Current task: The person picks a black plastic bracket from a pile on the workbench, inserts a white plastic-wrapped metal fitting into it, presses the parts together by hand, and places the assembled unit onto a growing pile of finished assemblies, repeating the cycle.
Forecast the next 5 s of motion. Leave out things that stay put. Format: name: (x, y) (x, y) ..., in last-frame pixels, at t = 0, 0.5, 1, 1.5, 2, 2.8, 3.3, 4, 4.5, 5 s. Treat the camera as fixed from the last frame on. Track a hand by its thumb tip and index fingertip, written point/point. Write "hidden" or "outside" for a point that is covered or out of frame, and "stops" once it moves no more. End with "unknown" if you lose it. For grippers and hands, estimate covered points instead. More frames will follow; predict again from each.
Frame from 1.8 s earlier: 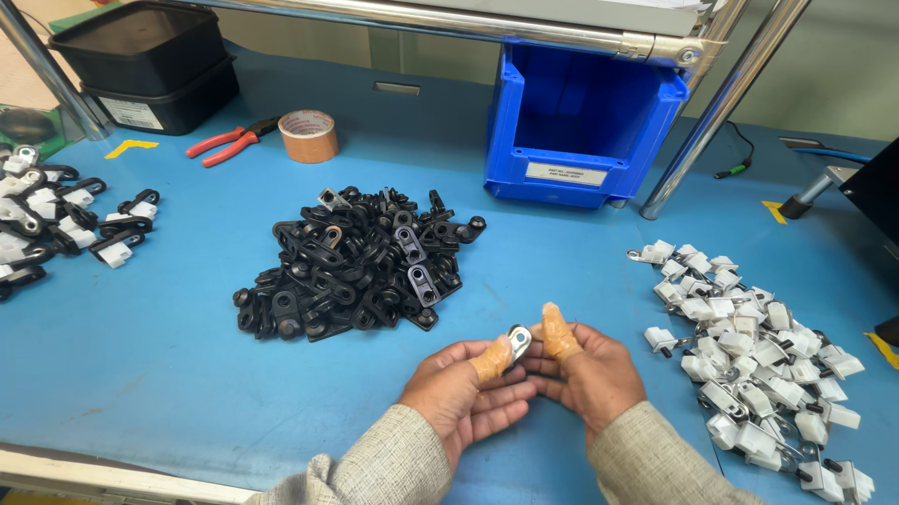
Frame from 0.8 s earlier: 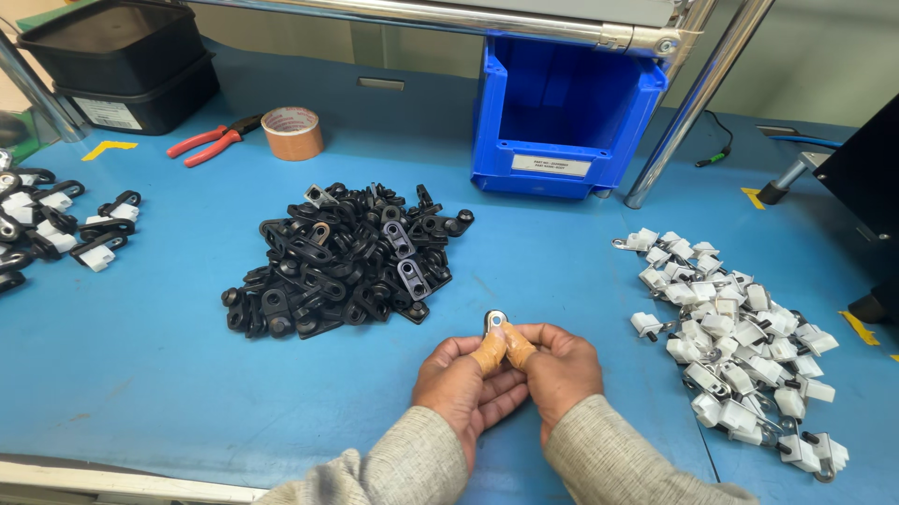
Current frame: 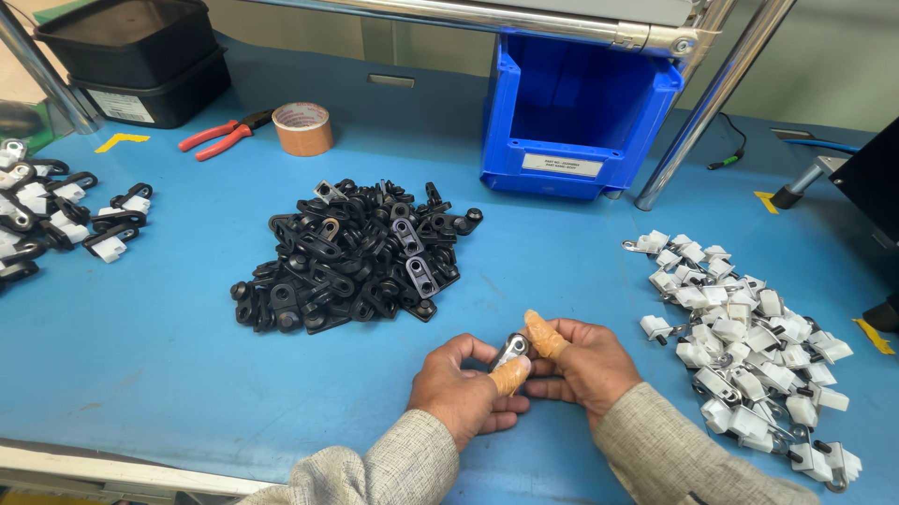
black bracket with white fitting: (511, 351) (518, 359) (512, 359) (507, 354) (513, 345) (508, 346) (502, 341) (509, 341) (397, 358) (178, 207)
left hand: (525, 363)/(505, 364) (530, 362)/(510, 371) (529, 370)/(509, 371) (525, 358)/(502, 369) (518, 350)/(499, 363) (519, 349)/(503, 358) (517, 343)/(499, 358) (504, 366)/(496, 340) (380, 377)/(389, 356) (180, 269)/(146, 213)
right hand: (531, 326)/(523, 342) (538, 316)/(531, 336) (532, 336)/(528, 350) (525, 346)/(524, 354) (532, 347)/(527, 351) (529, 352)/(524, 349) (514, 401)/(514, 366) (537, 357)/(530, 325) (581, 318)/(579, 306) (658, 345)/(663, 320)

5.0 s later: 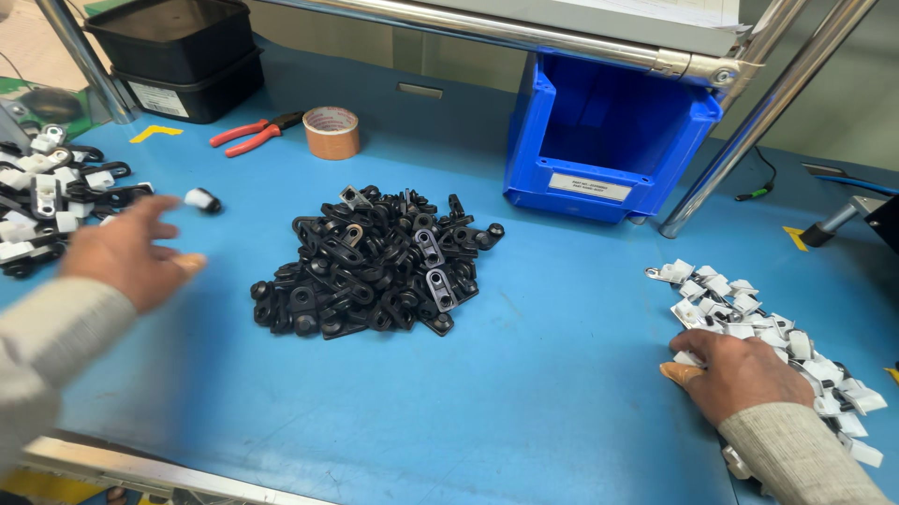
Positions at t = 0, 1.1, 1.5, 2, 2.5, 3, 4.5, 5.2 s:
black bracket with white fitting: (204, 201) (228, 188) stops
black plastic bracket: (441, 290) hidden hidden (530, 403) (537, 399) (543, 395) (548, 408) (540, 397)
white plastic-wrapped metal fitting: (688, 359) (591, 370) (586, 357) (597, 365) (605, 363) (600, 364) (555, 373) (554, 366)
left hand: (199, 262)/(172, 204) (426, 302)/(448, 264) (433, 289)/(439, 273) (515, 391)/(517, 366) (510, 414)/(514, 406) (537, 379)/(521, 373) (529, 380)/(519, 383) (530, 379)/(528, 394)
right hand: (674, 376)/(680, 351) (594, 387)/(598, 355) (580, 370)/(582, 342) (611, 391)/(601, 349) (614, 387)/(614, 350) (595, 382)/(599, 359) (547, 388)/(549, 363) (552, 378)/(543, 356)

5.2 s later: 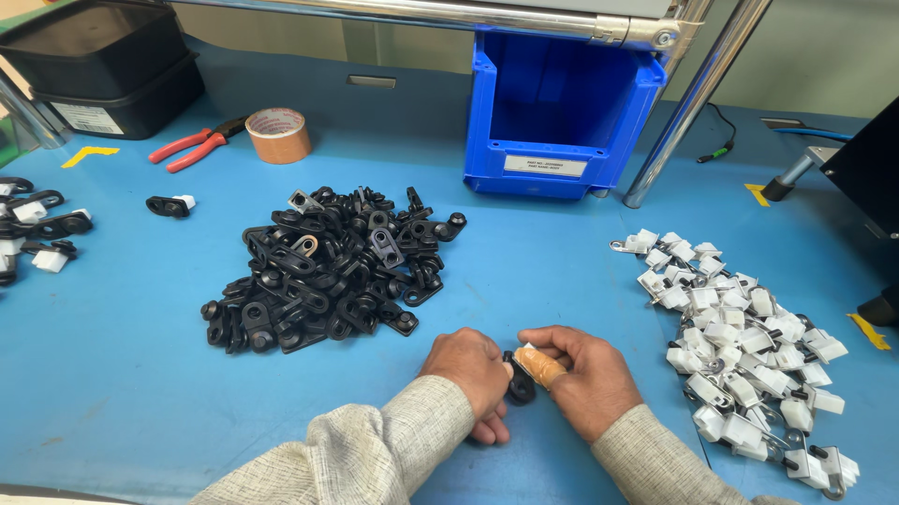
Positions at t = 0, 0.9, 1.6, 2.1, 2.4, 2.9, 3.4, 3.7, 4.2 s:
black plastic bracket: (518, 382) (512, 378) (519, 384) (497, 386) (497, 388) (498, 392) (499, 396) (499, 389) (495, 384)
white plastic-wrapped metal fitting: (528, 351) (521, 360) (530, 357) (508, 374) (500, 375) (499, 380) (499, 371) (496, 362) (497, 354)
left hand: (507, 365)/(507, 380) (517, 383)/(506, 355) (501, 384)/(487, 370) (483, 398)/(472, 409) (483, 389)/(478, 388) (475, 378)/(477, 393) (475, 375)/(471, 365) (476, 391)/(466, 382) (490, 372)/(478, 394)
right hand: (532, 361)/(521, 339) (528, 377)/(520, 336) (536, 377)/(532, 342) (524, 394)/(516, 352) (518, 389)/(507, 361) (517, 394)/(501, 366) (510, 385)/(493, 350) (499, 374)/(492, 337) (506, 366)/(493, 341)

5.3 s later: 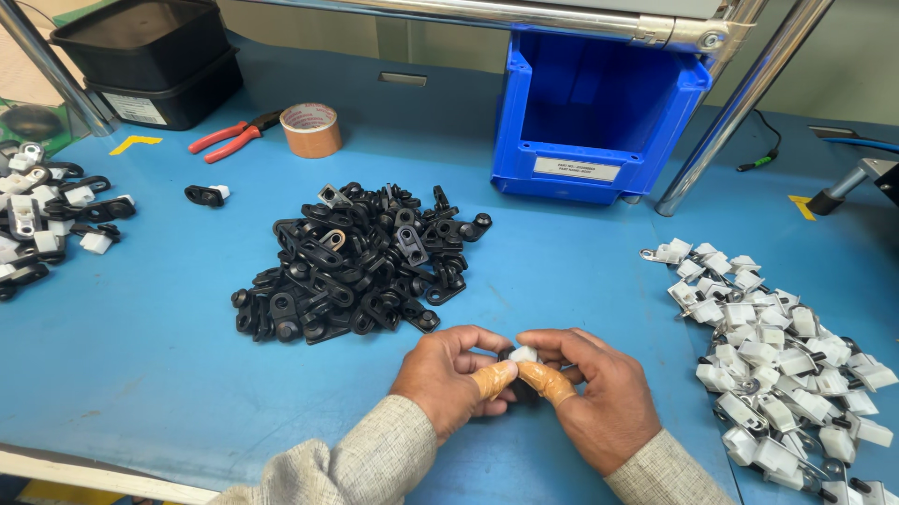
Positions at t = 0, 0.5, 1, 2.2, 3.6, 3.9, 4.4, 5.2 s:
black plastic bracket: (518, 382) (513, 385) (504, 355) (508, 361) (529, 350) (521, 363) (529, 344) (533, 321)
white plastic-wrapped metal fitting: (523, 355) (530, 357) (513, 349) (509, 368) (520, 354) (524, 371) (530, 350) (532, 323)
left hand: (513, 369)/(509, 354) (520, 381)/(514, 351) (519, 376)/(507, 332) (517, 388)/(515, 346) (525, 361)/(523, 354) (538, 373)/(529, 362) (521, 351)/(526, 359) (525, 325)/(532, 338)
right hand: (533, 376)/(524, 335) (538, 368)/(527, 348) (542, 342)/(529, 342) (543, 417)/(534, 371) (558, 323)/(540, 346) (546, 356)/(542, 353) (566, 313)/(544, 341) (554, 346)/(547, 339)

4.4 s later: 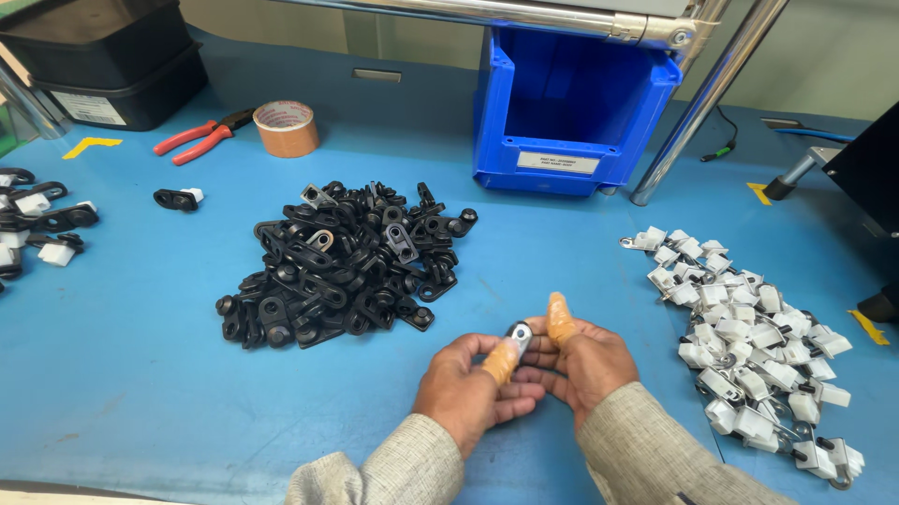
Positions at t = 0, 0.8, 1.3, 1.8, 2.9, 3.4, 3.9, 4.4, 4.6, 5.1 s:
black plastic bracket: (517, 335) (508, 308) (508, 325) (508, 345) (496, 326) (497, 340) (350, 325) (165, 257) (113, 241) (132, 217)
white plastic-wrapped metal fitting: (518, 341) (502, 308) (499, 323) (490, 348) (496, 330) (499, 347) (339, 320) (149, 254) (98, 236) (120, 229)
black plastic bracket: hidden hidden hidden hidden hidden hidden hidden (174, 226) (174, 226) (201, 232)
left hand: (510, 343)/(515, 350) (513, 317)/(520, 329) (525, 342)/(522, 349) (524, 363)/(519, 361) (497, 335)/(489, 330) (470, 356)/(470, 337) (335, 347)/(319, 318) (147, 273)/(133, 259) (117, 250)/(82, 218) (201, 253)/(190, 243)
right hand: (551, 303)/(531, 331) (540, 336)/(533, 330) (547, 334)/(540, 338) (560, 336)/(548, 342) (520, 350)/(508, 301) (508, 341)/(496, 325) (501, 345)/(494, 337) (502, 352)/(497, 348) stops

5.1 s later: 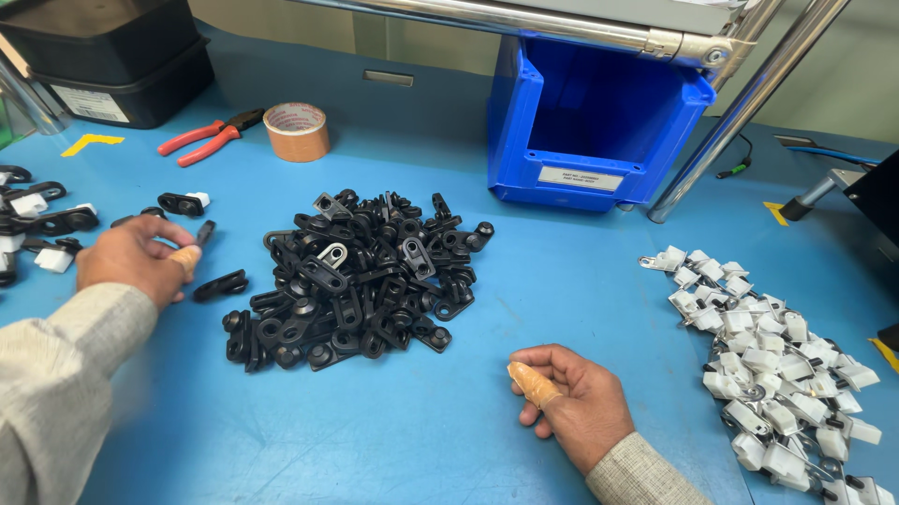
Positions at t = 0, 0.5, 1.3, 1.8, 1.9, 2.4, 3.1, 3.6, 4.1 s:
white plastic-wrapped metal fitting: (121, 233) (152, 227) stops
black plastic bracket: hidden hidden hidden (509, 418) (508, 422) (507, 434) (507, 429) (533, 399) (554, 394)
white plastic-wrapped metal fitting: (662, 261) (662, 261) (662, 261) (662, 261) (664, 259) (622, 337) (610, 333) (602, 332) (571, 372)
left hand: (203, 257)/(192, 245) (267, 282)/(261, 260) (485, 317)/(489, 276) (515, 427)/(514, 393) (513, 430)/(511, 402) (506, 430)/(495, 410) (499, 423)/(487, 415) (522, 383)/(504, 387) (539, 378)/(526, 385)
right hand: (517, 373)/(512, 367) (517, 373)/(512, 367) (513, 343)/(501, 327) (620, 298)/(622, 278) (647, 266)/(654, 241) (618, 334)/(606, 323) (599, 346)/(614, 318) (598, 349)/(607, 324) (571, 395)/(576, 348)

